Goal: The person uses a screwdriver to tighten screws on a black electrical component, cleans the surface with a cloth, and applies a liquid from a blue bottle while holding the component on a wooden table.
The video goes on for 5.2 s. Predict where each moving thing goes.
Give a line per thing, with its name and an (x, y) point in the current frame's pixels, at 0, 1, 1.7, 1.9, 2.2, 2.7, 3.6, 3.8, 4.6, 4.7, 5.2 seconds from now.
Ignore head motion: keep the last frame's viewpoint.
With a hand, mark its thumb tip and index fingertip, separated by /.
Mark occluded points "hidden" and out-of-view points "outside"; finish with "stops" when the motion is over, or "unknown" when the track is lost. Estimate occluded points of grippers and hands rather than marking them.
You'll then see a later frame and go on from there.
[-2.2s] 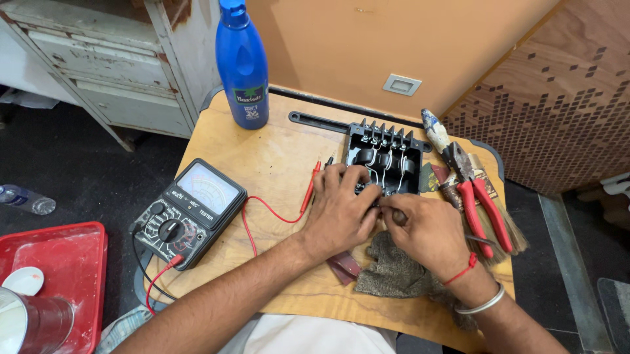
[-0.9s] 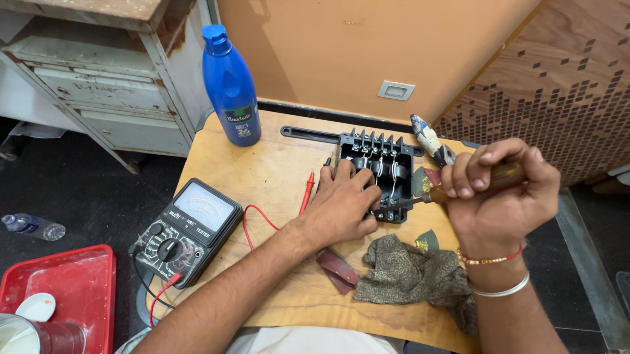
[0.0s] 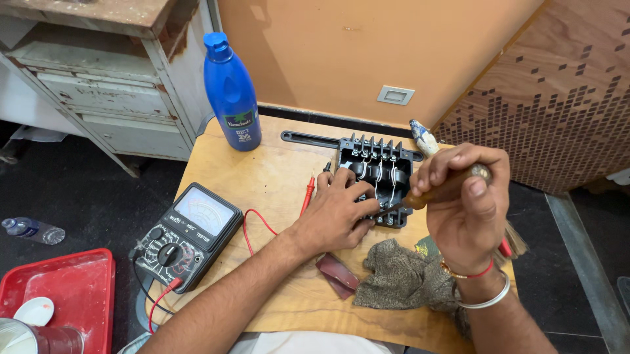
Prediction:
amber-handled screwdriver: (418, 198) (419, 189) (414, 188) (406, 188) (408, 192) (411, 194) (413, 181) (411, 183) (410, 186) (412, 190) (410, 181)
right hand: (476, 182)/(458, 170) (418, 176)/(458, 135) (398, 196)/(424, 150) (404, 182)/(423, 127) (410, 178)/(434, 139) (413, 169)/(433, 133) (424, 159)/(431, 119) (420, 168)/(426, 129) (417, 171)/(427, 131) (418, 161)/(431, 126) (411, 161)/(421, 126)

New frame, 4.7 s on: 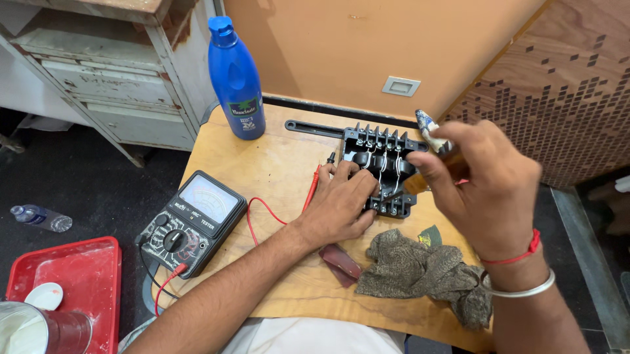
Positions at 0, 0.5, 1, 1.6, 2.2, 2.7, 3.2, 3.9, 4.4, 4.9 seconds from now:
amber-handled screwdriver: (417, 183) (416, 173) (417, 180) (411, 181) (411, 175) (421, 183) (413, 169) (415, 176) (412, 167) (420, 174)
left hand: (370, 215)/(373, 193) (370, 216)/(373, 194) (371, 216)/(373, 194) (369, 216)/(371, 190) (368, 217)/(374, 189) (370, 219)/(373, 174) (372, 220)/(368, 179) stops
right hand: (424, 154)/(438, 117) (417, 153)/(427, 117) (415, 146)/(432, 118) (416, 157)/(422, 120) (410, 154)/(421, 127) (417, 143)/(438, 123) (415, 159)/(422, 119) (422, 150)/(437, 117) (423, 152)/(441, 106) (417, 143)/(432, 110)

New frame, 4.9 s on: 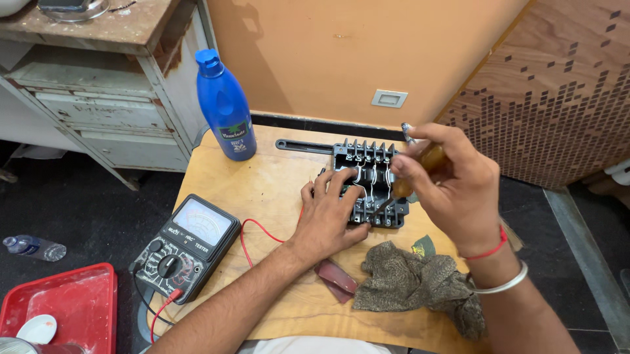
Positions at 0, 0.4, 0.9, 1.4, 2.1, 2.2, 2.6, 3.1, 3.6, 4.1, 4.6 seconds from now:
right hand: (399, 157)/(411, 125) (408, 168)/(417, 132) (416, 159)/(421, 130) (412, 166)/(424, 121) (409, 158)/(429, 129) (415, 162)/(428, 130) (408, 170)/(414, 133) (402, 172)/(413, 142) (404, 169)/(422, 136) (395, 178)/(406, 140) (416, 179)/(428, 189)

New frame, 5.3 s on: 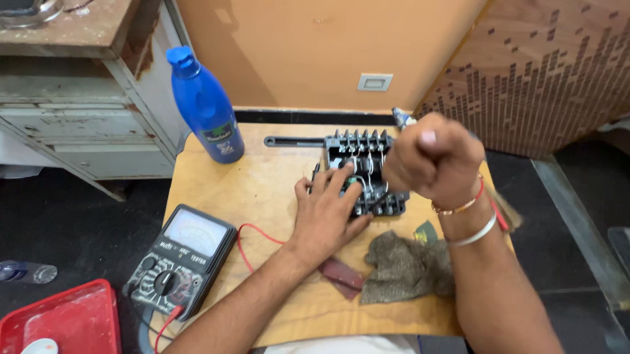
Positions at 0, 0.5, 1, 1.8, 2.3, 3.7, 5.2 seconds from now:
amber-handled screwdriver: (406, 177) (385, 193) (399, 206) (382, 190) (391, 188) (271, 174) (265, 179)
grey-brown cloth: (413, 268) (413, 268) (413, 268) (413, 268) (413, 268) (428, 253) (415, 220)
left hand: (365, 223)/(355, 192) (363, 223)/(354, 191) (363, 224)/(353, 193) (365, 225)/(355, 191) (364, 225)/(355, 192) (268, 185)/(263, 179) (346, 219)/(353, 203)
right hand: (433, 137)/(436, 174) (413, 146)/(422, 181) (449, 178)/(441, 209) (403, 146)/(396, 186) (425, 138)/(405, 176) (410, 251)/(398, 238) (389, 221)/(379, 200)

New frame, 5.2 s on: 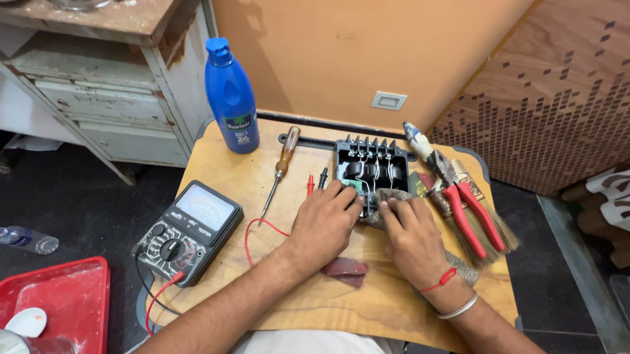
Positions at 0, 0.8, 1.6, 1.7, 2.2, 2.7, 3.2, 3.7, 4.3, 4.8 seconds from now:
grey-brown cloth: (413, 231) (403, 257) (383, 257) (375, 247) (394, 246) (395, 243) (383, 182) (451, 265) (430, 266) (430, 266)
blue plastic bottle: (231, 100) (231, 100) (231, 100) (231, 100) (231, 100) (231, 100) (231, 100) (231, 100) (295, 127) (337, 168)
left hand: (348, 218)/(357, 204) (352, 221)/(357, 204) (323, 215)/(337, 182) (317, 213)/(328, 172) (336, 226)/(341, 196) (342, 221)/(341, 198) (339, 219)/(338, 199) (278, 173)/(242, 134) (303, 154)/(277, 102) (333, 197)/(321, 151)
right hand: (388, 227)/(381, 205) (378, 226)/(378, 214) (364, 213)/(363, 195) (350, 220)/(347, 192) (398, 209)/(392, 193) (404, 222)/(404, 209) (392, 161)/(390, 149) (455, 225)/(467, 222) (426, 193)/(436, 171) (383, 145)/(396, 131)

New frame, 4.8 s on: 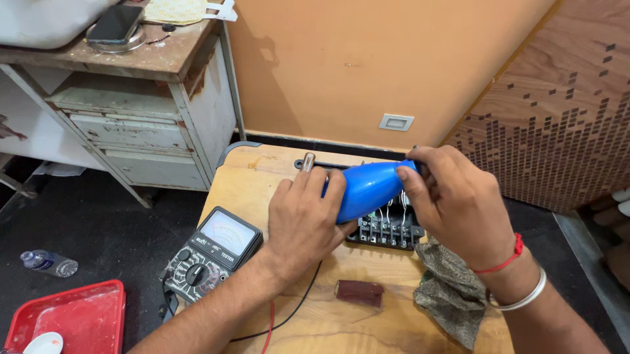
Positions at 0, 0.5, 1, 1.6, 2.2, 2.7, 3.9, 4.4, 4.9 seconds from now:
blue plastic bottle: (356, 193) (358, 194) (420, 183) (541, 243) (488, 245) (449, 233) (436, 246) (440, 245) (442, 246)
black electrical terminal box: (387, 208) (387, 208) (391, 208) (394, 207) (369, 183) (364, 179) (362, 173) stops
left hand: (352, 219)/(340, 176) (359, 224)/(342, 184) (449, 228)/(400, 166) (354, 252)/(395, 168) (375, 230)/(352, 149) (372, 226)/(350, 150) (368, 223)/(352, 155) stops
right hand: (401, 170)/(413, 157) (434, 141)/(413, 153) (422, 262)/(458, 186) (515, 296)/(550, 239) (478, 292)/(508, 231) (460, 275)/(470, 215) (455, 286)/(457, 223) (460, 285)/(463, 222) (464, 285)/(464, 221)

